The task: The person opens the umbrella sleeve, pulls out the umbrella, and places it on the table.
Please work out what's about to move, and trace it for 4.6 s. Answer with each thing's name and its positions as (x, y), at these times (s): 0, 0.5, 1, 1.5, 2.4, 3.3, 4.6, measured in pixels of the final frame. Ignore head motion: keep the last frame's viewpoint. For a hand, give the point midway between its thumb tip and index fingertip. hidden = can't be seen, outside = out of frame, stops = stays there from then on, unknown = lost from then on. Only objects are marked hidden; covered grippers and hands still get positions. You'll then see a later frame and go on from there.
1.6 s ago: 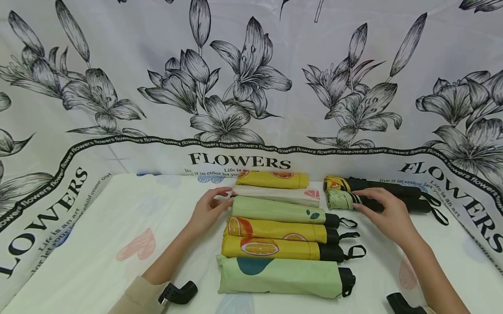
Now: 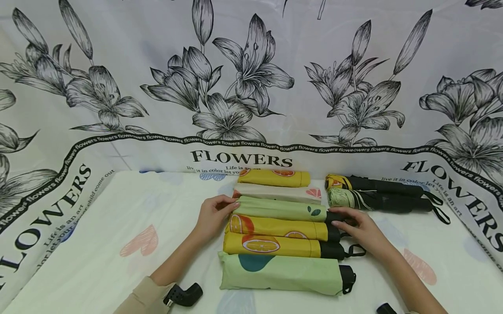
black folding umbrella with green leaf pattern: (335, 218) (335, 217) (336, 216) (336, 217) (336, 215) (338, 215) (349, 214)
right hand: (326, 216) (328, 216) (328, 216) (330, 215) (332, 214) (331, 216) (356, 215)

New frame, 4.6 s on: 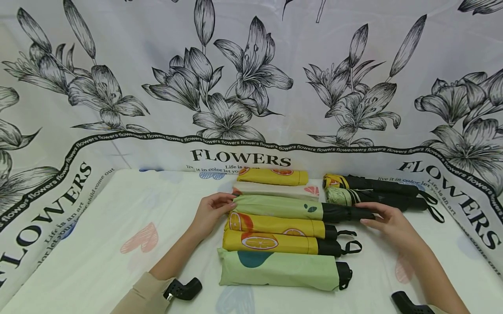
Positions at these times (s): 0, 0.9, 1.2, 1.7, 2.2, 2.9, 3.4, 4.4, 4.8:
black folding umbrella with green leaf pattern: (346, 213) (351, 213) (352, 213) (357, 214) (361, 216) stops
right hand: (353, 214) (365, 214) (369, 215) (378, 217) (388, 218) (391, 221) (372, 211) (343, 217) (345, 217)

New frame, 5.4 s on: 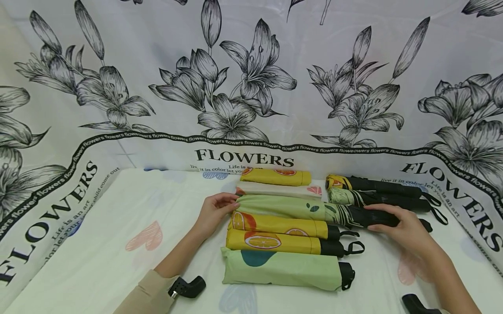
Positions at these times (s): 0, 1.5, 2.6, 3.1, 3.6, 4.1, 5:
black folding umbrella with green leaf pattern: (376, 218) (385, 219) stops
left hand: (233, 203) (233, 203) (233, 202) (231, 199) (226, 208) (231, 218) (231, 221)
right hand: (363, 217) (381, 219) (383, 217) (378, 207) (358, 207) (335, 221) (326, 230)

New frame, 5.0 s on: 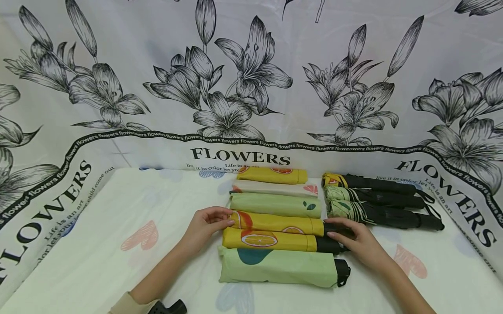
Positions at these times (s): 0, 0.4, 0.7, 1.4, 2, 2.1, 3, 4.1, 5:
black folding umbrella with yellow citrus pattern: (332, 229) (332, 229) (332, 229) (333, 230) (334, 230) (334, 230) (335, 229) (339, 230) (343, 230)
right hand: (322, 227) (322, 228) (324, 228) (326, 229) (329, 230) (329, 229) (326, 229) (336, 228) (341, 229)

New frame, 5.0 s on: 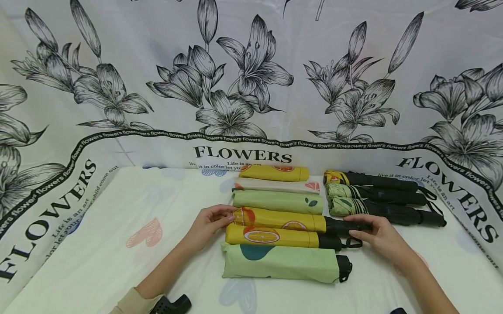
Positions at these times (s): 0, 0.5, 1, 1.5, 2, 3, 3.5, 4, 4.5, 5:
black folding umbrella with yellow citrus pattern: (344, 227) (347, 227) (352, 227) (353, 227) (357, 228) (361, 228) (366, 228) (368, 229) (365, 228) (364, 228)
right hand: (342, 226) (347, 227) (355, 228) (357, 227) (365, 227) (377, 228) (389, 230) (393, 231) (387, 219) (346, 223)

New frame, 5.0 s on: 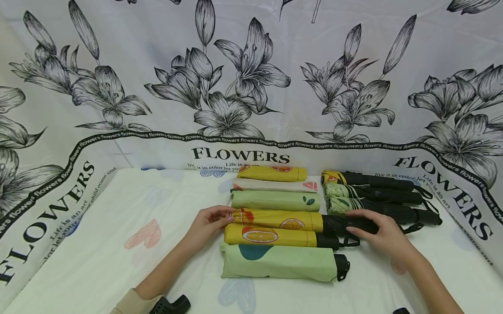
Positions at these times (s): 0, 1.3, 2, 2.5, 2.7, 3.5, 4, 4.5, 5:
black folding umbrella with yellow citrus pattern: (361, 227) (361, 227) (367, 227) (373, 227) (375, 227) (381, 228) (384, 228) stops
right hand: (343, 222) (337, 227) (345, 228) (355, 228) (359, 228) (371, 229) (379, 229) (382, 230) (379, 227)

